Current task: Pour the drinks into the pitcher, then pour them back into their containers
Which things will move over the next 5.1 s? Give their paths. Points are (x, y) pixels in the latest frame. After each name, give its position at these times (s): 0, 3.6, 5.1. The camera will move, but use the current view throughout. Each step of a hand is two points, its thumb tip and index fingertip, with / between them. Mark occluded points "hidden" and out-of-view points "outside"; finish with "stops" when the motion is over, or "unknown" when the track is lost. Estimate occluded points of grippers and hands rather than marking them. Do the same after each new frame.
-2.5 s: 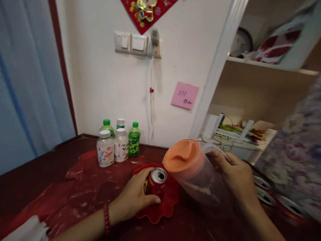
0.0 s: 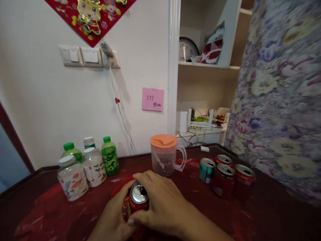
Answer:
red drink can: (138, 200) (206, 158) (206, 158)
clear bottle with colorful white label: (72, 180) (104, 187) (124, 188)
white bottle cap: (66, 161) (129, 179) (146, 182)
left hand: (143, 210)/(141, 180) (108, 189)/(103, 169) (125, 196)/(129, 170)

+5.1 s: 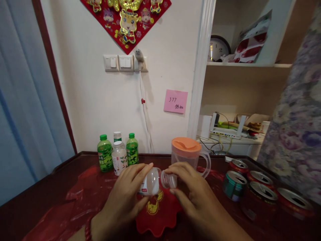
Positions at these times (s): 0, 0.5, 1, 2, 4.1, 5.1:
clear pitcher with orange lid: (186, 156) (186, 156) (186, 156) (185, 160) (195, 171) (193, 169)
clear bottle with colorful white label: (148, 181) (140, 176) (146, 183) (150, 190) (155, 197) (155, 198)
left hand: (148, 189)/(154, 165) (146, 175)/(137, 156) (152, 184)/(143, 163) (157, 195)/(149, 170) (159, 216)/(157, 181) (161, 220)/(157, 182)
right hand: (177, 185)/(165, 174) outside unknown

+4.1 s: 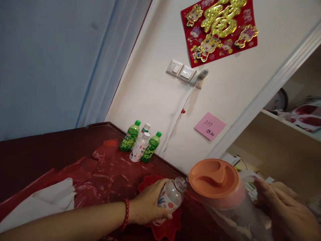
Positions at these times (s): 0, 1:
right hand: (252, 181)/(254, 196) (250, 178)/(249, 182)

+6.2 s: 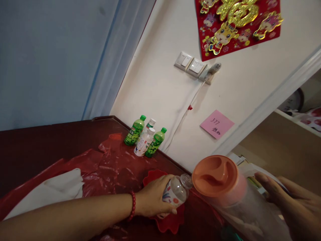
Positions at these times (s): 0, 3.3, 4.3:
clear pitcher with orange lid: (233, 199) (212, 175) (212, 175)
clear bottle with colorful white label: (173, 195) (179, 190) (186, 205)
left hand: (175, 217)/(178, 182) (183, 204)/(181, 177) (188, 223)/(193, 188)

